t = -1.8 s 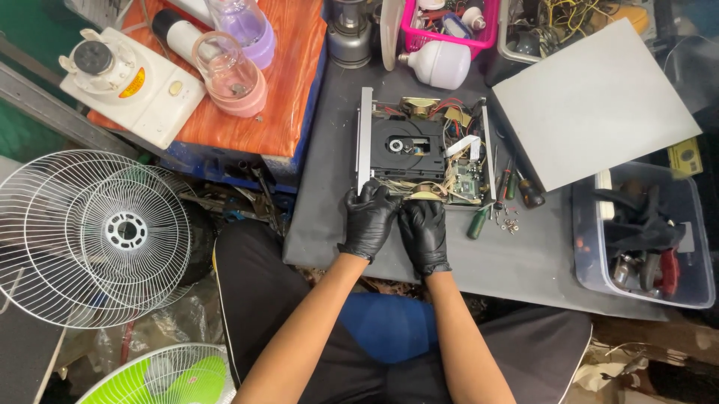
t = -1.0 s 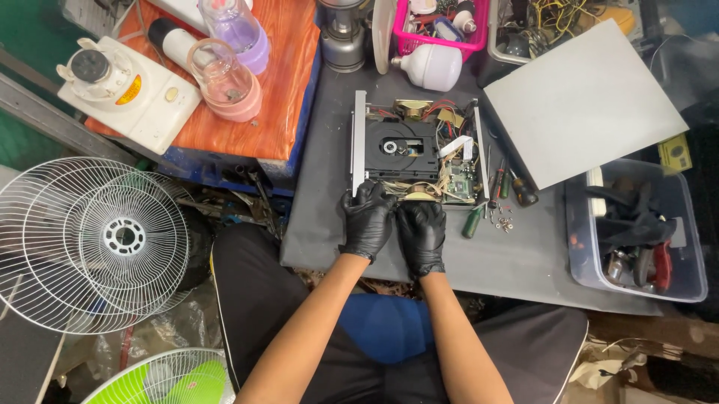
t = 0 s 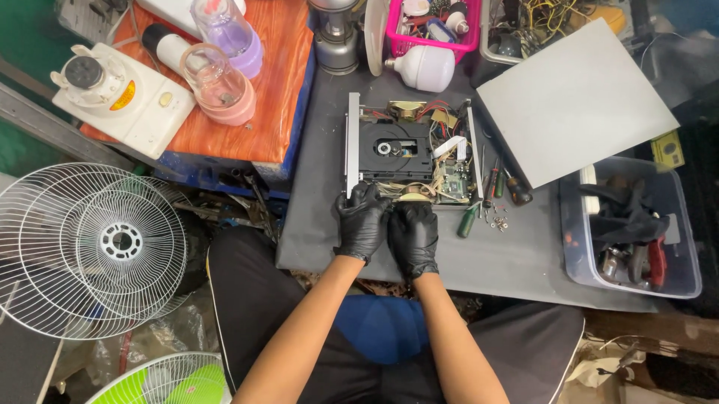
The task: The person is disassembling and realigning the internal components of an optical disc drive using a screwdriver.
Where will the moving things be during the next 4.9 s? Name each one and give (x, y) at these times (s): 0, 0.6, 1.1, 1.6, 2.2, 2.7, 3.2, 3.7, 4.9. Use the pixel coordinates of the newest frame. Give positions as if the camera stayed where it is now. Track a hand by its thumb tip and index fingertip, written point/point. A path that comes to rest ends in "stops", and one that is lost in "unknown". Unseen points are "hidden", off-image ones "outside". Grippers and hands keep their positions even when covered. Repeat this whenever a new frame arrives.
green-handled screwdriver: (471, 213) (471, 213) (481, 209) (437, 229) (406, 246) (408, 244) (409, 244) (409, 243) (397, 244)
left hand: (387, 216)/(390, 211) (386, 215)/(389, 214) (388, 214)/(388, 214) (388, 216)/(388, 214) (380, 214)/(385, 217) (380, 214)/(385, 218) (382, 214)/(385, 217) (380, 217)/(383, 218) (378, 221)/(382, 223)
right hand: (390, 211)/(394, 209) (479, 210)/(486, 213) (467, 219)/(476, 219) (435, 242)/(437, 231) (404, 265)/(411, 258) (406, 261)/(410, 254) (406, 263)/(411, 256) (412, 257)/(413, 254) (392, 251)/(390, 252)

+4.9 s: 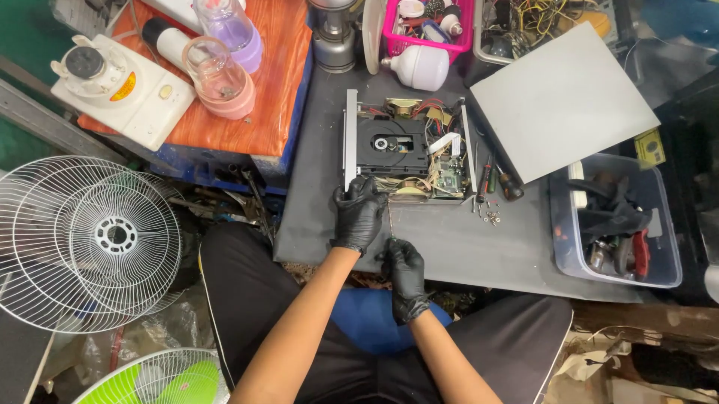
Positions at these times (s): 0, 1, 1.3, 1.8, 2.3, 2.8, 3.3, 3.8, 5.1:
right hand: (389, 244)/(386, 245) (387, 236)/(383, 239) (394, 239)/(396, 232) (394, 240)/(398, 231) (402, 233)/(403, 223) (395, 237)/(390, 238) (392, 236)/(392, 242) (388, 236)/(391, 239) (390, 237)/(388, 232)

